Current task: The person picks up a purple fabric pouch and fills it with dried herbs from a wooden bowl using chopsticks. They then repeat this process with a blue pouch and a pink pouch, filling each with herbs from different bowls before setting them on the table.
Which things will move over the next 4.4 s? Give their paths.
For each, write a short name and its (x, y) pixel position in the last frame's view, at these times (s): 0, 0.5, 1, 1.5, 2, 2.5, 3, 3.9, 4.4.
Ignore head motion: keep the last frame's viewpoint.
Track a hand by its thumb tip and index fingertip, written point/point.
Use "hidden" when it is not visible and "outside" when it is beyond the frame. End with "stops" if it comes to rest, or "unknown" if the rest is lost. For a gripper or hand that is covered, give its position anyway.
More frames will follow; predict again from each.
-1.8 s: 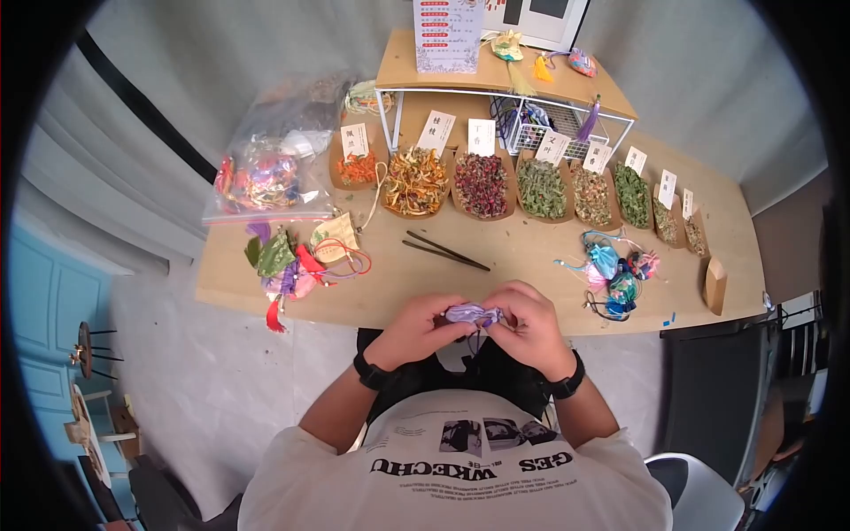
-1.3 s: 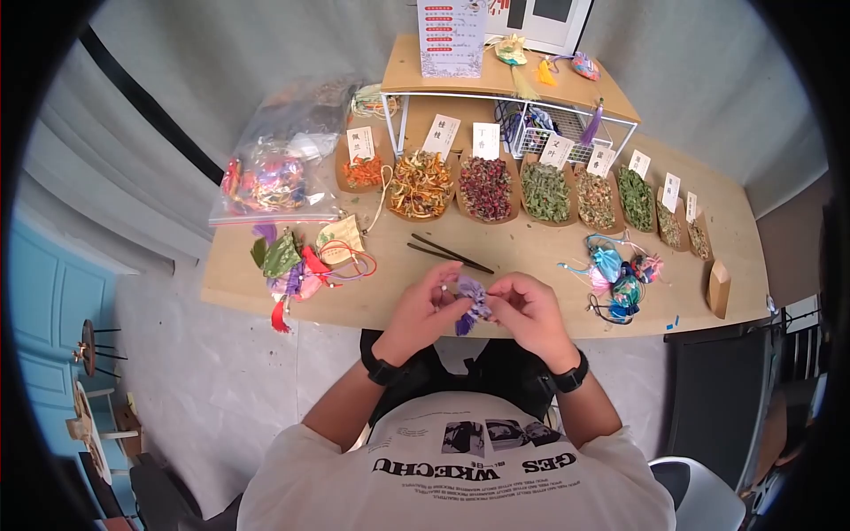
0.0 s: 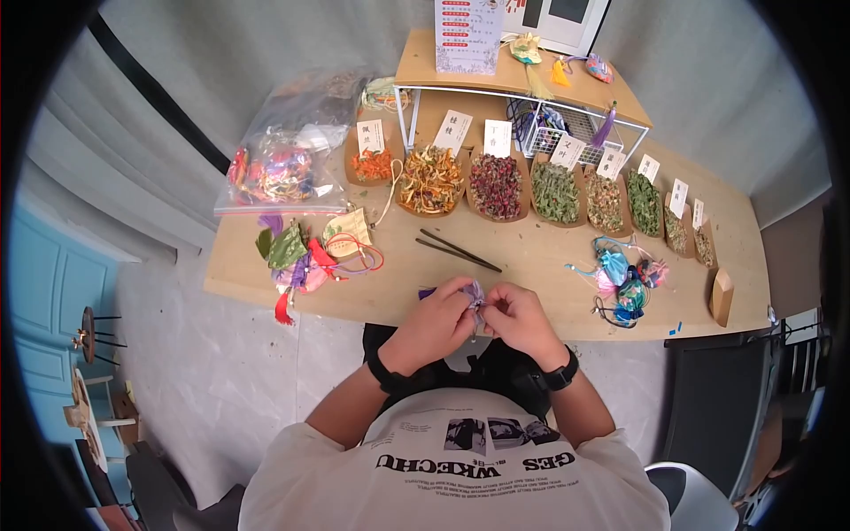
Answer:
purple fabric pouch: (473, 300) (473, 303) (470, 299) (471, 300) (463, 301) (410, 191) (441, 161) (450, 166) (440, 160)
left hand: (472, 314)/(469, 304) (459, 311)/(455, 306) (457, 310)/(450, 303) (458, 312)/(450, 307) (478, 326)/(468, 273) (413, 210)/(403, 184) (432, 178)/(425, 154) (436, 170)/(433, 154) (429, 158)/(427, 144)
right hand: (484, 308)/(488, 310) (490, 306)/(492, 308) (488, 309)/(498, 311) (490, 305)/(499, 306) (487, 288)/(492, 289) (522, 287)/(519, 290) (536, 286)/(533, 284) stops

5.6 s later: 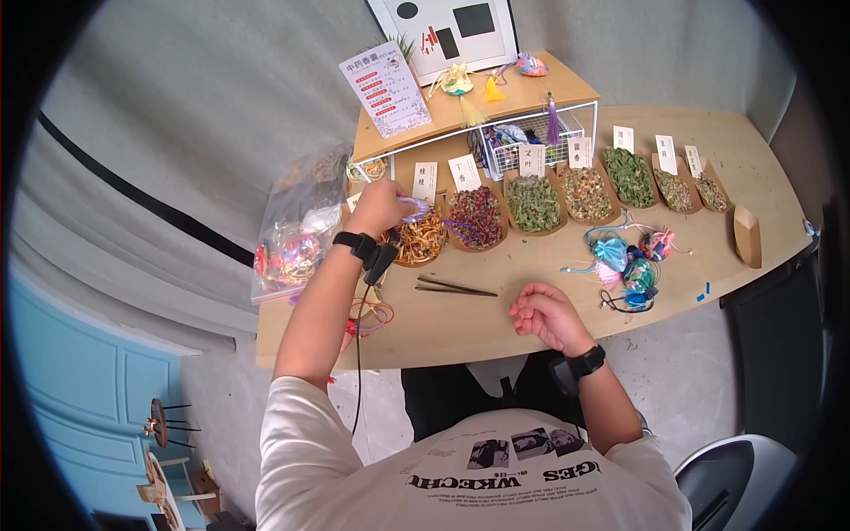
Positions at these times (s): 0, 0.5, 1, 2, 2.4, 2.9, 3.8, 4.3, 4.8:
purple fabric pouch: (414, 210) (413, 216) (410, 212) (409, 208) (411, 207) (406, 205) (399, 199) stops
left hand: (412, 211)/(403, 203) (407, 215)/(399, 203) (405, 211)/(408, 201) (407, 209)/(401, 200) (406, 196)/(399, 198) (405, 199)/(398, 193) (401, 196)/(399, 196) (396, 205)/(391, 198) (397, 206)/(395, 205)

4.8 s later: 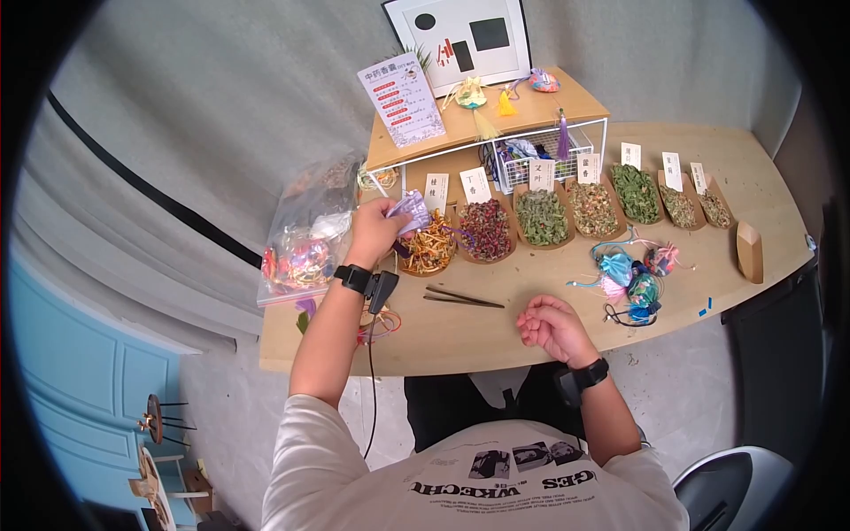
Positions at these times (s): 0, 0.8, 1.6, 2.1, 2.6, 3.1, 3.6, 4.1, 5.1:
purple fabric pouch: (410, 212) (413, 267) (466, 336) (462, 339) (462, 341) (459, 339) (459, 343) (458, 340) (463, 345)
left hand: (409, 216)/(407, 215) (410, 275)/(410, 264) (473, 344)/(474, 317) (476, 349)/(474, 318) (478, 351)/(477, 323) (479, 357)/(477, 320) (482, 359)/(481, 320) (476, 358)/(474, 318) (466, 368)/(474, 326)
right hand: (535, 311)/(533, 311) (533, 310)/(530, 309) (482, 335)/(481, 340) (474, 341)/(474, 348) (471, 341)/(478, 348) (472, 352)/(459, 347) (470, 349)/(462, 338) (469, 349)/(460, 335) (480, 347)/(476, 337)

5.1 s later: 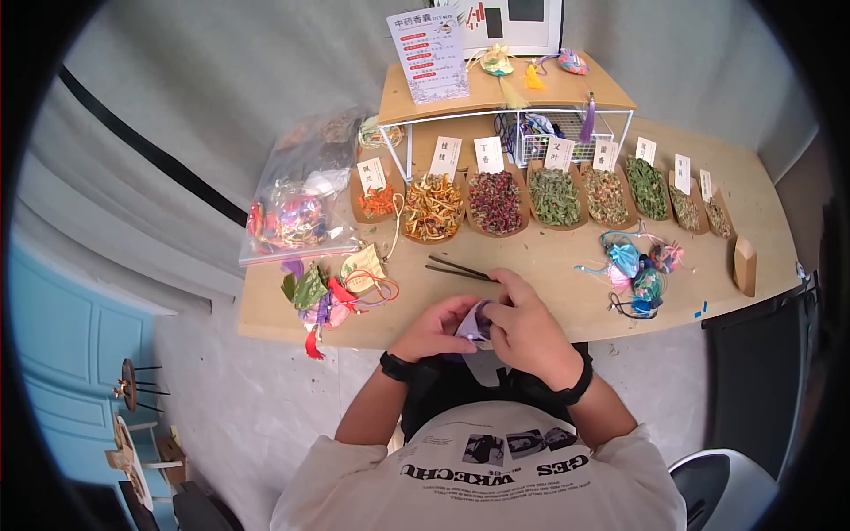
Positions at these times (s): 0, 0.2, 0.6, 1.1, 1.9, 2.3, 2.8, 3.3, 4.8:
purple fabric pouch: (474, 323) (465, 328) (445, 318) (444, 319) (449, 319) (428, 289) (414, 192) (436, 193) (473, 318)
left hand: (475, 347)/(485, 303) (464, 356)/(479, 306) (442, 344)/(451, 302) (446, 340)/(448, 296) (457, 338)/(456, 296) (433, 309)/(426, 269) (424, 191)/(410, 202) (453, 182)/(417, 185) (475, 320)/(481, 306)
right hand: (494, 327)/(491, 315) (489, 328)/(480, 317) (499, 321)/(490, 314) (491, 346)/(474, 334) (491, 345)/(466, 319) (513, 321)/(498, 298) (518, 322)/(507, 310) (519, 322)/(508, 316) (550, 296)/(549, 287)

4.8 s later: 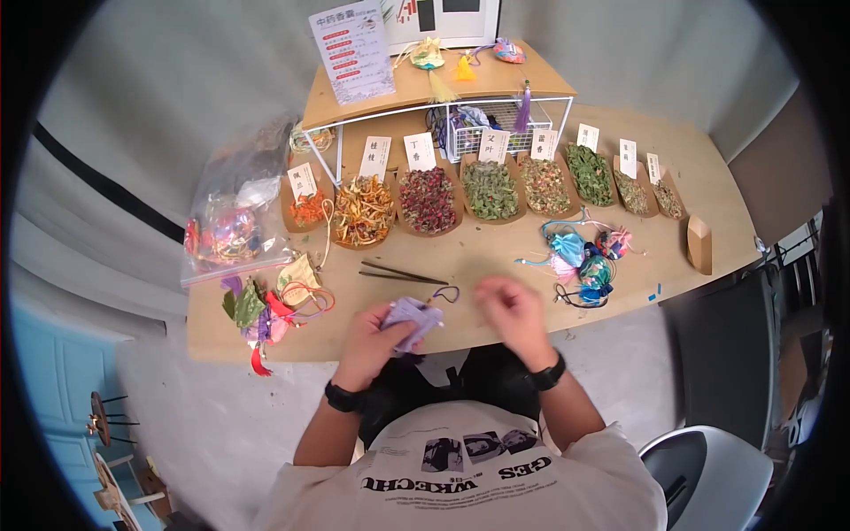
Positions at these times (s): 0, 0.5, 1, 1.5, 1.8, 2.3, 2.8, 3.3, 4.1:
purple fabric pouch: (410, 323) (312, 298) stops
light blue fabric pouch: (566, 248) (560, 240) (560, 234) (443, 298) (434, 303) (436, 309) (427, 318) (421, 318) (418, 322)
left hand: (411, 325)/(416, 311) (304, 307)/(292, 293) (306, 313)/(288, 296) (430, 327)/(422, 297) (432, 323)/(428, 304) (422, 327)/(425, 318) (414, 324)/(409, 305) (420, 341)/(411, 331) (404, 337)/(401, 331)
right hand: (488, 294)/(487, 285) (564, 256)/(571, 246) (567, 250)/(568, 245) (460, 302)/(456, 293) (437, 319)/(437, 297) (433, 326)/(434, 312) (446, 319)/(441, 311) (432, 332)/(424, 327) (435, 326)/(436, 333)

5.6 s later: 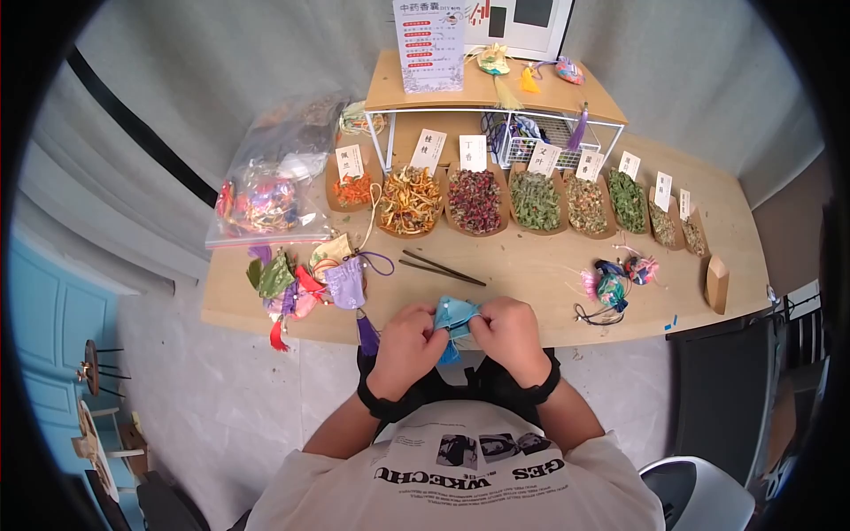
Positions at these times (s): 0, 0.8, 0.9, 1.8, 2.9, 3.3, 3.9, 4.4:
light blue fabric pouch: (456, 316) (464, 313) (465, 313) (464, 331) (486, 270) (485, 272) (468, 240) (478, 188)
left hand: (439, 333)/(427, 336) (440, 319)/(434, 312) (424, 315)/(420, 311) (482, 357)/(461, 285) (466, 277)/(466, 249) (471, 295)/(474, 266) (474, 265)/(475, 241) (462, 204)/(462, 197)
right hand: (475, 317)/(484, 323) (481, 309)/(485, 327) (482, 307)/(486, 326) (475, 316)/(484, 338) (495, 294)/(489, 286) (492, 303)/(488, 299) (478, 304)/(470, 296) (514, 305)/(508, 302)

